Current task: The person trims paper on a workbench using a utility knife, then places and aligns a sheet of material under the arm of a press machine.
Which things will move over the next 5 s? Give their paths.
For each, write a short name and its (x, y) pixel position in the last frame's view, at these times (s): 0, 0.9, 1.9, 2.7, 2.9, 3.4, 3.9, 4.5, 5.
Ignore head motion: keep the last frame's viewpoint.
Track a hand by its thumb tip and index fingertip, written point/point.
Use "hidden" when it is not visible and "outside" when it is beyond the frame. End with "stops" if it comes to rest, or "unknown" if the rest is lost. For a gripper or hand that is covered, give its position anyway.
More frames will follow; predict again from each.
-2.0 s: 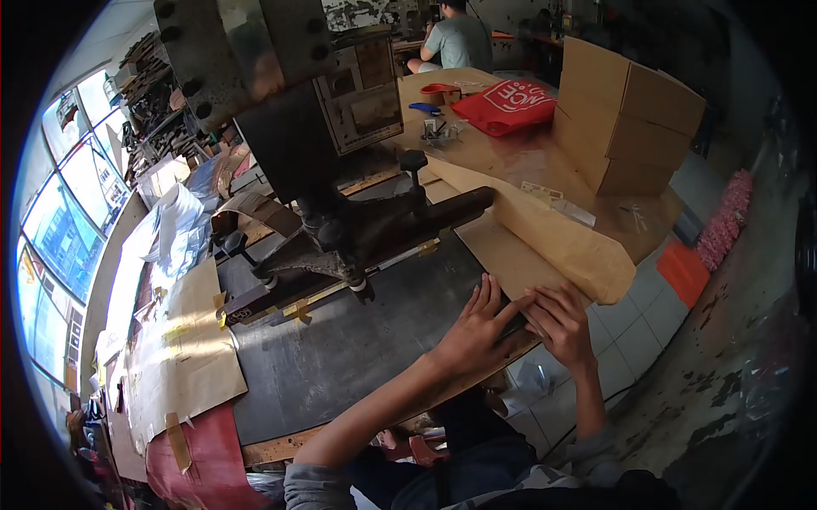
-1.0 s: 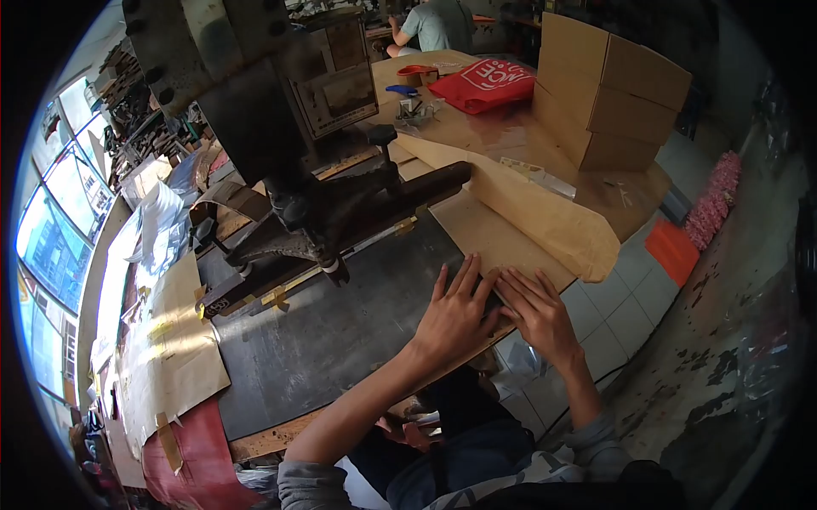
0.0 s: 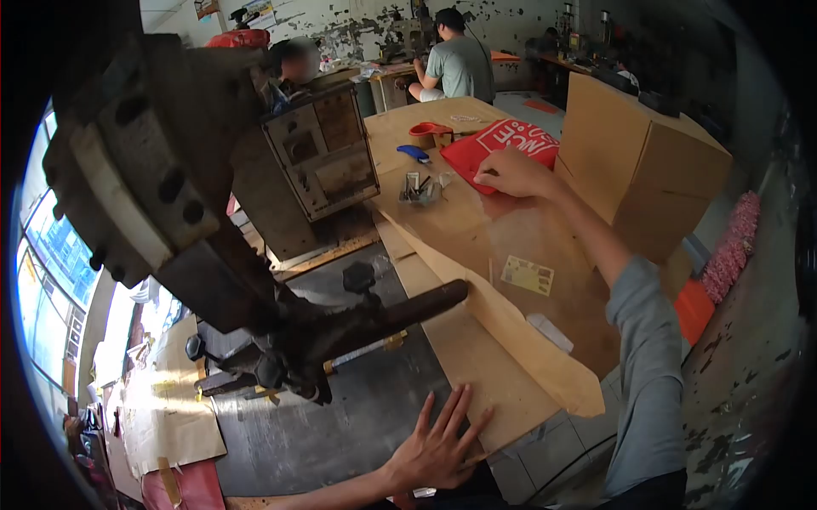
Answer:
blue utility knife: (414, 153) (438, 150) (517, 219) (500, 301) (500, 301) (512, 331) (486, 321) (437, 368) (449, 374)
tan cardboard sheet: (466, 344) (466, 344) (466, 344) (466, 344) (466, 344) (460, 334) (453, 331) (450, 322) (453, 323)
left hand: (475, 464)/(492, 408) (484, 452)/(492, 401) (575, 326)/(542, 291) (485, 359)/(448, 341) (485, 359)/(452, 342) (461, 354)/(432, 340) (448, 367)/(431, 368) (468, 383)/(464, 378) (471, 382)/(471, 379)
right hand: (478, 182)/(485, 179) (459, 115)/(460, 122) (505, 195)/(500, 178) (513, 304)/(499, 286) (513, 307)/(498, 288) (519, 337)/(495, 330) (497, 344)/(479, 340) (458, 377)/(420, 369) (465, 379)/(449, 369)

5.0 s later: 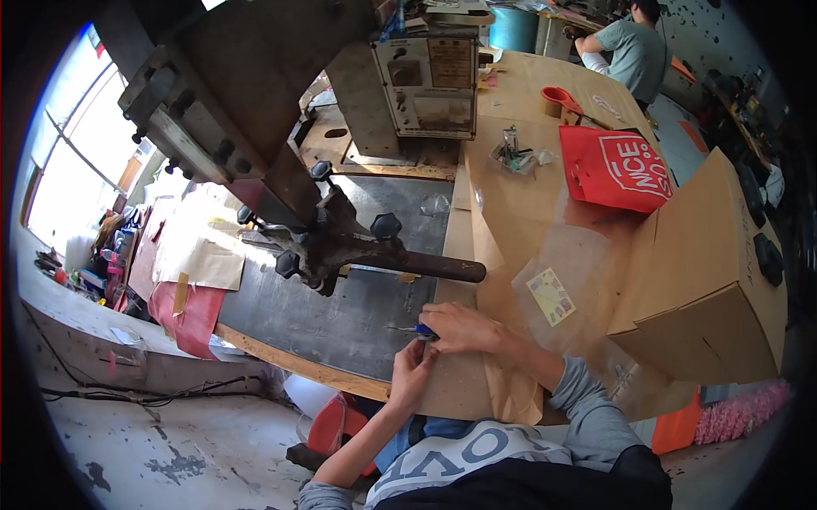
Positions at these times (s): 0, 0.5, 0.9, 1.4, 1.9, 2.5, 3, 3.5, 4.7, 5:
blue utility knife: (425, 331) (429, 334) (427, 333) (424, 334) (518, 231) (550, 211) stops
left hand: (436, 349)/(440, 346) (437, 353)/(439, 348) (436, 353)/(438, 346) (435, 351)/(435, 345) (436, 353)/(435, 337) (439, 355)/(432, 335) (439, 354)/(433, 334) (444, 371)/(421, 332) (440, 381)/(420, 347) (439, 376)/(420, 341)
right hand: (434, 343)/(430, 327) (436, 345)/(433, 330) (435, 344)/(432, 330) (435, 344)/(431, 331) (487, 250)/(506, 235) (447, 223)/(456, 198) (464, 201)/(472, 196) (471, 192)/(473, 191) stops

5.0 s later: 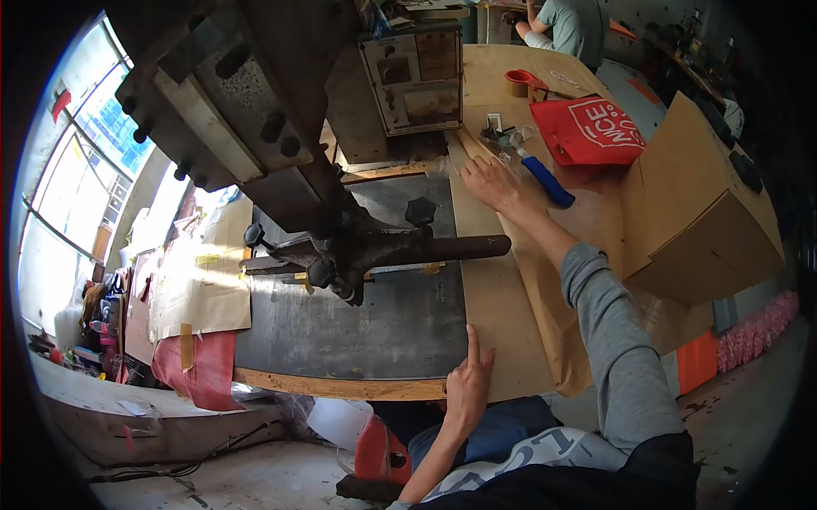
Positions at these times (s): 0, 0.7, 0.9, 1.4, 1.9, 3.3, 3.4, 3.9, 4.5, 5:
blue utility knife: (545, 178) (545, 178) (545, 178) (545, 178) (545, 178) (545, 178) (545, 178) (545, 178) (533, 169) (543, 274)
left hand: (491, 354)/(465, 325) (491, 347)/(460, 320) (493, 347)/(464, 320) (493, 349)/(467, 326) (494, 349)/(468, 322) (487, 342)/(467, 316) stops
right hand: (468, 176)/(470, 174) (472, 177)/(473, 175) (476, 181)/(477, 179) (474, 181)/(475, 180) (471, 186)/(470, 184) (471, 189)/(470, 187) (472, 188)/(470, 186) (467, 190)/(470, 186) (533, 178)/(541, 161) (546, 291)/(535, 268)

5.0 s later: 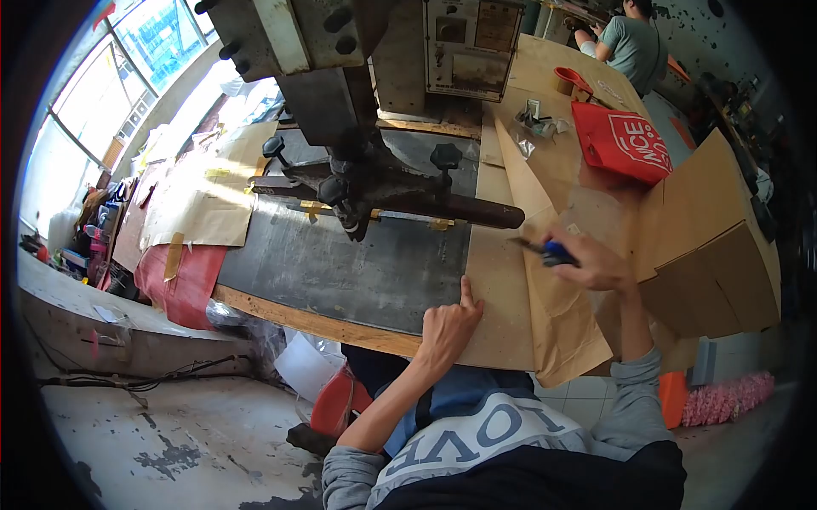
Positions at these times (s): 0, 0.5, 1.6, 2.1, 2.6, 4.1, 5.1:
blue utility knife: (553, 251) (509, 245) (519, 246) (515, 245) (513, 240) (513, 242) (535, 243)
tan cardboard sheet: (498, 252) (498, 252) (495, 254) (494, 242) (495, 229) stops
left hand: (478, 307)/(464, 279) (480, 305)/(464, 279) (476, 321)/(464, 296) (478, 288)/(476, 273) (484, 286)/(481, 256) unknown
right hand: (552, 269)/(546, 244) (501, 256)/(521, 238) (509, 259)/(532, 242) (514, 259)/(524, 237) (509, 255)/(527, 233) (516, 254)/(529, 236) (538, 252)/(553, 237)

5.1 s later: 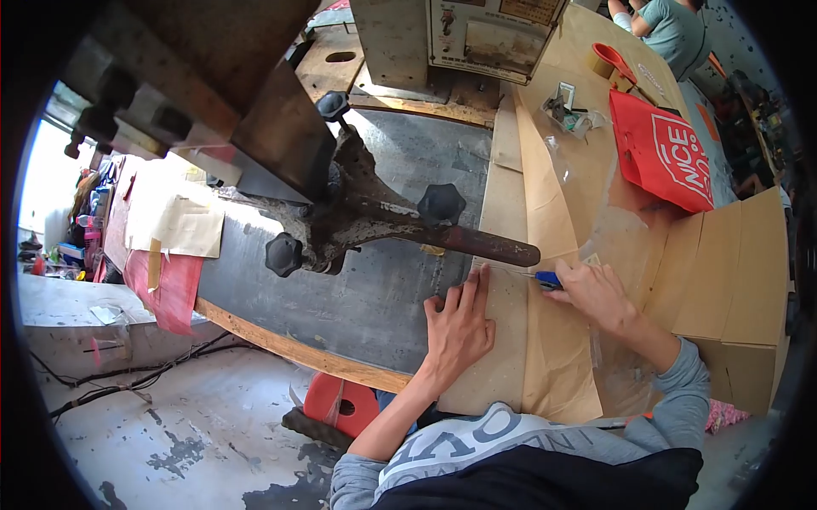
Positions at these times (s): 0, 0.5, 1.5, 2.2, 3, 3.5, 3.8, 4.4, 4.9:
blue utility knife: (548, 279) (562, 271) (520, 274) (519, 273) (523, 275) (536, 276) (540, 277) (549, 281) (554, 280)
right hand: (549, 294)/(569, 278) (558, 289)/(580, 272) (515, 294)/(541, 271) (519, 291)/(542, 277) (528, 291)/(548, 275) (540, 291)/(560, 276) (544, 292)/(566, 279) (548, 296)/(570, 282) (549, 297)/(572, 280)

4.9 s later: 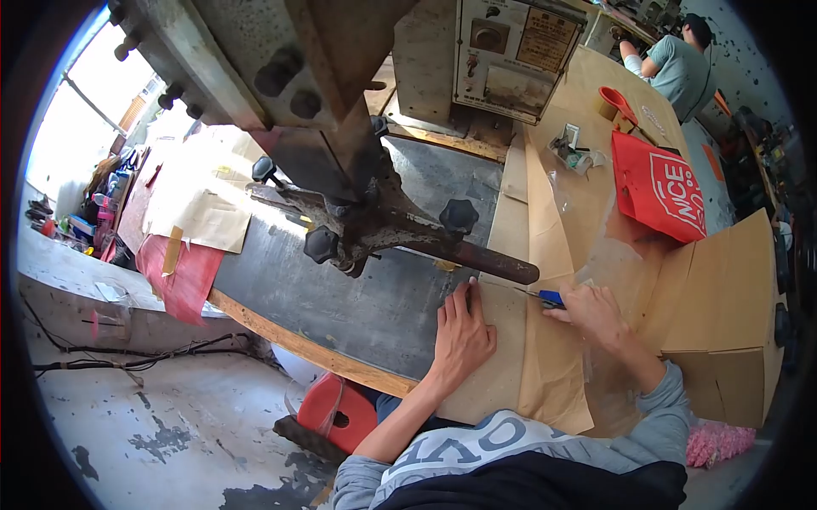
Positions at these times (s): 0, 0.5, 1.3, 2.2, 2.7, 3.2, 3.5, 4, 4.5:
blue utility knife: (551, 298) (522, 293) (520, 291) (539, 295) (540, 292) (519, 296) (519, 296) (517, 297) (539, 299)
right hand: (546, 314)/(567, 299) (515, 310)/(542, 298) (517, 308)/(539, 299) (544, 312)/(562, 301) (534, 313)/(558, 300) (516, 313)/(540, 301) (515, 312)/(539, 301) (518, 311)/(537, 300) (541, 316)/(561, 307)

